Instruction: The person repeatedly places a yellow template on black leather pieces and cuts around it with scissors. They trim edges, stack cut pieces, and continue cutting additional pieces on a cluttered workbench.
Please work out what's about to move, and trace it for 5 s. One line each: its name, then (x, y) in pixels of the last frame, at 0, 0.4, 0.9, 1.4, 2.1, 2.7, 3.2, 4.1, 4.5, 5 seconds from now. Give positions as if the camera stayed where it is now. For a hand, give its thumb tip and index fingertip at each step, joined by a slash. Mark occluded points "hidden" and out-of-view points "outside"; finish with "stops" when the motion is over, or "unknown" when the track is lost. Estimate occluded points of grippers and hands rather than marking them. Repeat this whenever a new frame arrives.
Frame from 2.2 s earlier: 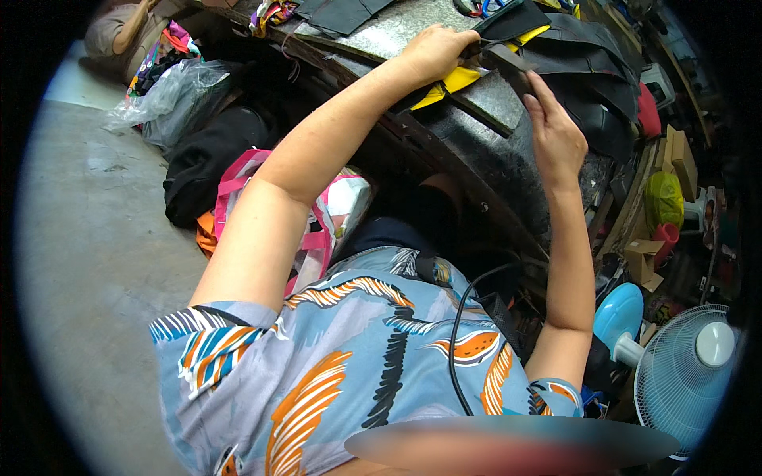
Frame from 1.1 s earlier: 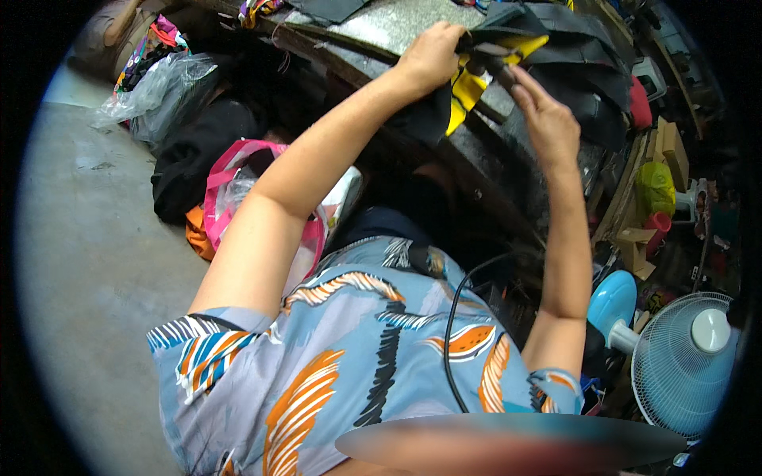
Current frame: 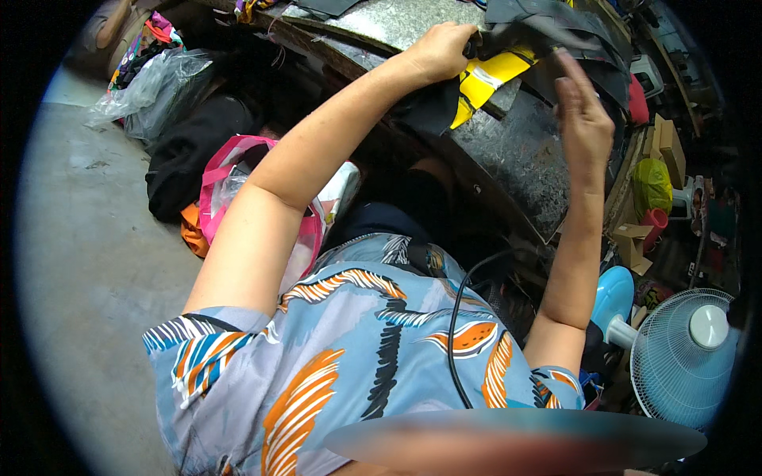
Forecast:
claw hammer with wooden handle: (549, 48) (554, 58) (599, 70) (509, 70) (558, 53) (547, 129) stops
black leather piece with yellow lining: (476, 67) (488, 70) (492, 67) (480, 65) (481, 66) (477, 38) (505, 30) (559, 19) stops
left hand: (464, 53)/(474, 35) (481, 55)/(493, 33) (483, 47)/(482, 35) (471, 52)/(483, 33) (463, 51)/(476, 32) (475, 14)/outside outside outside (427, 5)/outside (426, 15)/outside
right hand: (562, 91)/(562, 66) (568, 100)/(568, 78) (592, 114)/(602, 91) (532, 90)/(535, 69) (565, 95)/(568, 72) (552, 150)/(566, 133) stops

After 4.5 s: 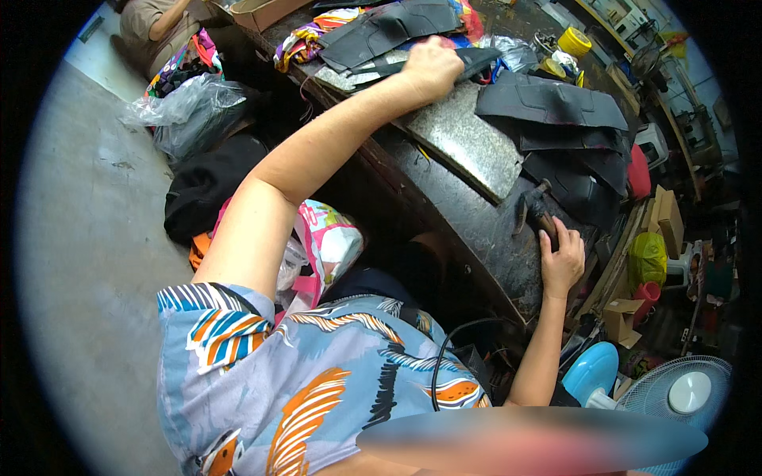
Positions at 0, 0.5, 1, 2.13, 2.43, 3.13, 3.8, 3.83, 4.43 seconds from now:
claw hammer with wooden handle: (537, 212) (537, 212) (537, 212) (537, 212) (537, 212) (550, 185) (518, 177) (517, 174) (512, 165)
black leather piece with yellow lining: (458, 62) (454, 72) (446, 81) (475, 167) (477, 159) (486, 163) stops
left hand: (446, 85)/(448, 67) (444, 95)/(434, 72) (447, 53)/(454, 35) (480, 183)/(479, 144) (466, 153)/(476, 140) (481, 153)/(482, 146) (469, 139)/(482, 126) (472, 138)/(484, 123) (478, 140)/(491, 122)
right hand: (544, 232)/(556, 219) (544, 231)/(556, 218) (544, 230)/(556, 218) (543, 229)/(555, 217) (543, 229)/(556, 217) (543, 217)/(555, 194) (524, 200)/(534, 181) (523, 200)/(534, 180) (517, 185)/(527, 165)

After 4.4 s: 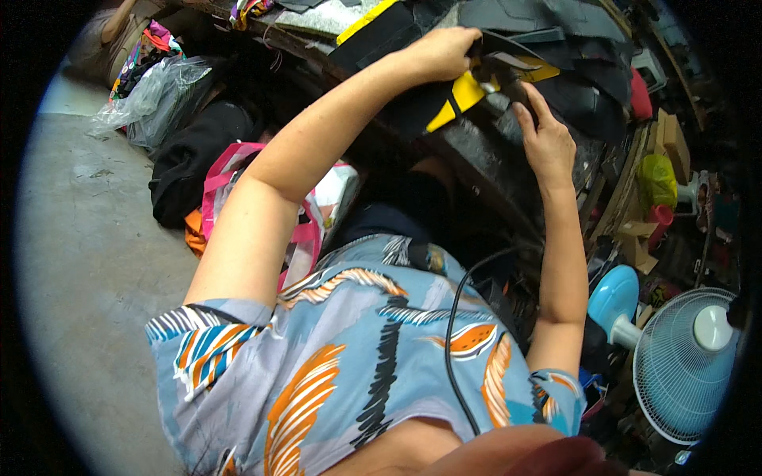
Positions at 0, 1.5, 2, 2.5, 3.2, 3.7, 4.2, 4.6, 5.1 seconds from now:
claw hammer with wooden handle: (507, 76) (515, 76) (556, 66) (567, 62) (545, 61) (590, 75) (557, 133) stops
black leather piece with yellow lining: (474, 74) (483, 78) (486, 74) (480, 74) (482, 76) (488, 78) (496, 66) (569, 59) (565, 29)
left hand: (465, 55)/(477, 37) (475, 53)/(486, 42) (471, 56)/(484, 40) (469, 58)/(477, 42) (476, 58)/(481, 45) (477, 60)/(486, 46) (482, 108)/(479, 82) (545, 63)/(566, 39) (586, 61)/(584, 14)
right hand: (515, 96)/(524, 75) (533, 108)/(543, 81) (556, 107)/(568, 79) (538, 101)/(549, 77) (549, 99)/(559, 72) (557, 116)/(569, 90) (562, 161)/(570, 135) stops

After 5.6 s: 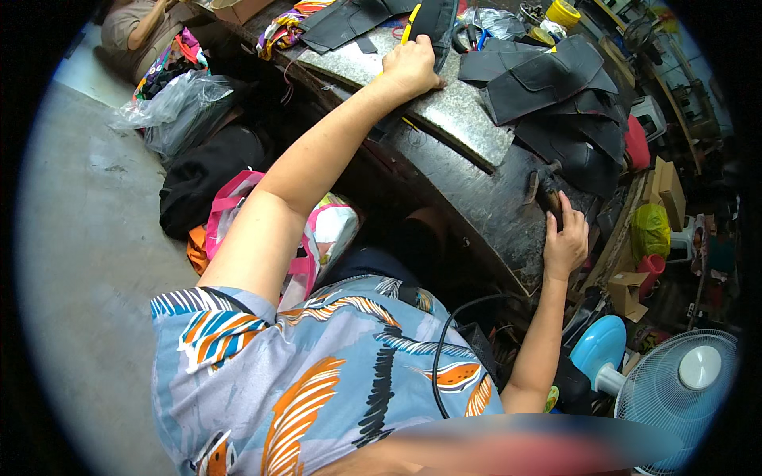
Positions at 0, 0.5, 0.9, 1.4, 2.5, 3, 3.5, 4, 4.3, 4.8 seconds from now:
claw hammer with wooden handle: (548, 192) (548, 192) (548, 192) (548, 192) (507, 150) (512, 145) (519, 153) (533, 139) (505, 134) (508, 130)
black leather piece with yellow lining: (421, 55) (479, 102) (459, 113) (460, 101) (487, 129) (492, 126) (497, 130) (491, 125) stops
left hand: (444, 84)/(418, 49) (459, 102)/(486, 107) (470, 122)/(459, 99) (449, 95)/(461, 83) (479, 117)/(488, 105) (484, 110)/(496, 101) (491, 114)/(501, 105) (479, 117)/(495, 100) (473, 117)/(486, 99) (476, 118)/(485, 103)
right hand: (551, 214)/(562, 191) (552, 215)/(563, 192) (552, 213)/(562, 192) (552, 213)/(562, 191) (515, 178)/(526, 151) (520, 170)/(529, 144) (528, 181)/(538, 155) (542, 177)/(551, 153) (512, 162)/(520, 136) (523, 161)/(530, 135)

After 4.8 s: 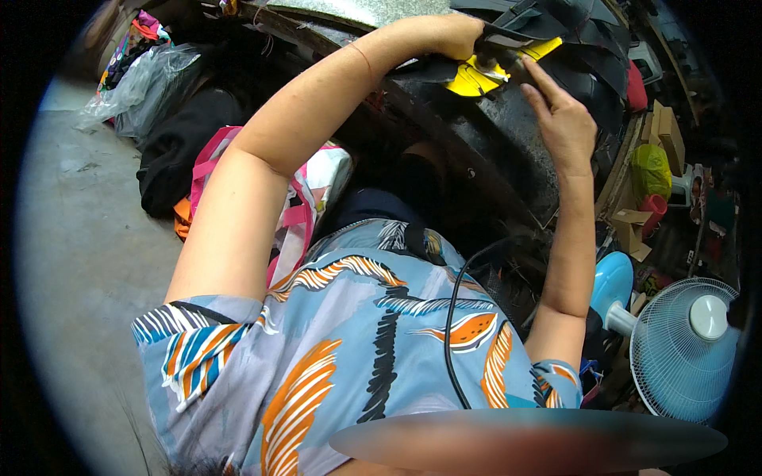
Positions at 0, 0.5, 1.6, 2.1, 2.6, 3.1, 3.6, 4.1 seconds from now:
claw hammer with wooden handle: (507, 55) (547, 37) (519, 60) (527, 42) (574, 45) (567, 115) (554, 118) (554, 118)
black leather piece with yellow lining: (481, 57) (483, 54) (489, 53) (486, 50) (483, 48) (492, 42) (593, 44) (581, 6)
left hand: (468, 46)/(477, 31) (469, 48)/(476, 32) (478, 33)/(486, 21) (473, 35)/(480, 21) (470, 36)/(479, 21) (469, 57)/(457, 38) (509, 54)/(539, 33) (575, 49)/outside
right hand: (527, 87)/(533, 60) (548, 85)/(561, 59) (532, 89)/(538, 64) (539, 78)/(546, 53) (553, 89)/(567, 63) (562, 141)/(575, 117) (553, 146)/(564, 122) (553, 148)/(564, 124)

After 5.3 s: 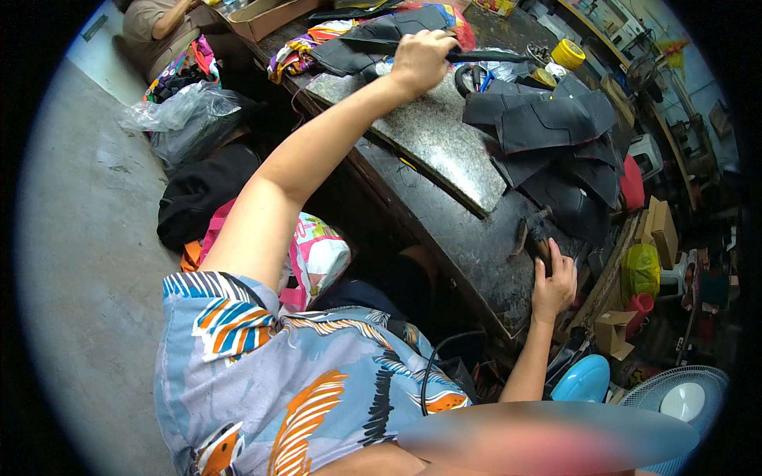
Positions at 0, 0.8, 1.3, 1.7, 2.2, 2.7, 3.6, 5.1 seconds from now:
claw hammer with wooden handle: (538, 238) (538, 238) (538, 238) (538, 238) (538, 238) (525, 200) (494, 172) (505, 205)
black leather piece with yellow lining: (438, 54) (470, 141) (463, 151) (466, 146) (464, 151) (475, 161) (476, 161) (481, 172)
left hand: (445, 62)/(454, 50) (450, 147)/(490, 130) (478, 159)/(472, 138) (450, 144)/(458, 125) (451, 141)/(463, 123) (468, 146)/(471, 142) (468, 140)/(477, 133) (473, 151)/(473, 146)
right hand: (540, 261)/(552, 240) (541, 259)/(553, 239) (541, 257)/(552, 238) (541, 257)/(552, 238) (541, 257)/(553, 238) (525, 228)/(539, 205) (510, 194)/(518, 171) (515, 219)/(525, 195)

